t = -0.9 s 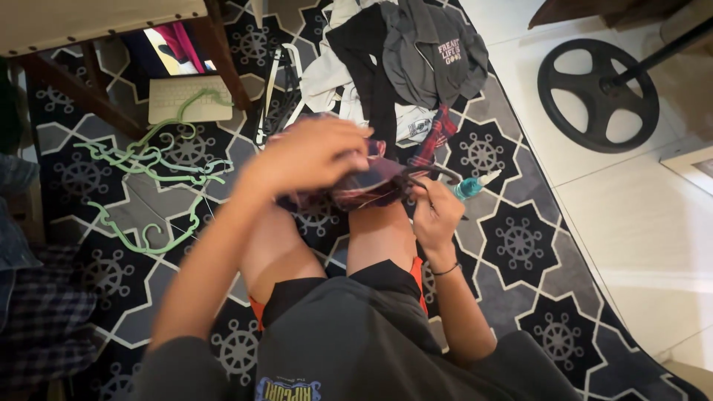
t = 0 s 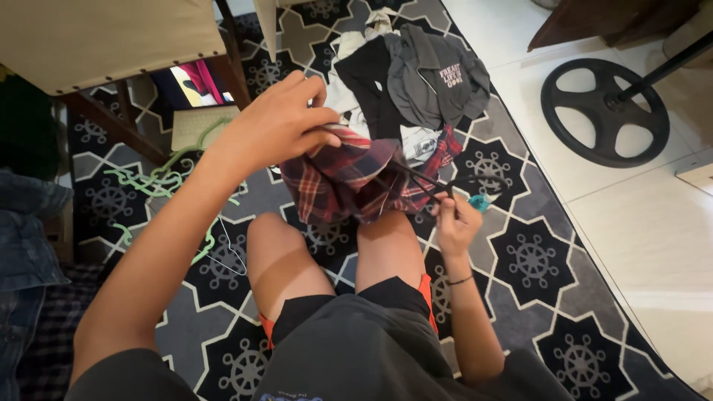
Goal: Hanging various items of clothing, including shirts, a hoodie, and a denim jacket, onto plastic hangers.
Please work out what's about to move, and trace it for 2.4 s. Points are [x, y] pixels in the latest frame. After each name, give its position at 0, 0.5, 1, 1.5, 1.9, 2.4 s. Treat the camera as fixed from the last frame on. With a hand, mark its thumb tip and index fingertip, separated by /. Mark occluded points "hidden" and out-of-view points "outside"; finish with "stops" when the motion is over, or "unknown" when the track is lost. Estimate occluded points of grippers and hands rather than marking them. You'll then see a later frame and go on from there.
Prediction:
red and navy plaid shirt: [351, 178] [357, 192] [349, 192] [334, 195] [361, 174] [333, 153]
black plastic hanger: [429, 184] [409, 185] [387, 185] [363, 184] [364, 119] [372, 86]
left hand: [337, 148]/[338, 120] [337, 168]/[336, 164] [353, 177]/[349, 163] [318, 173]/[316, 163] [327, 145]/[313, 144] [295, 113]/[275, 110]
right hand: [446, 196]/[438, 195] [417, 193]/[411, 193] [396, 195]/[384, 198] [397, 191]/[401, 180] [378, 198]/[391, 195] [386, 101]/[394, 93]

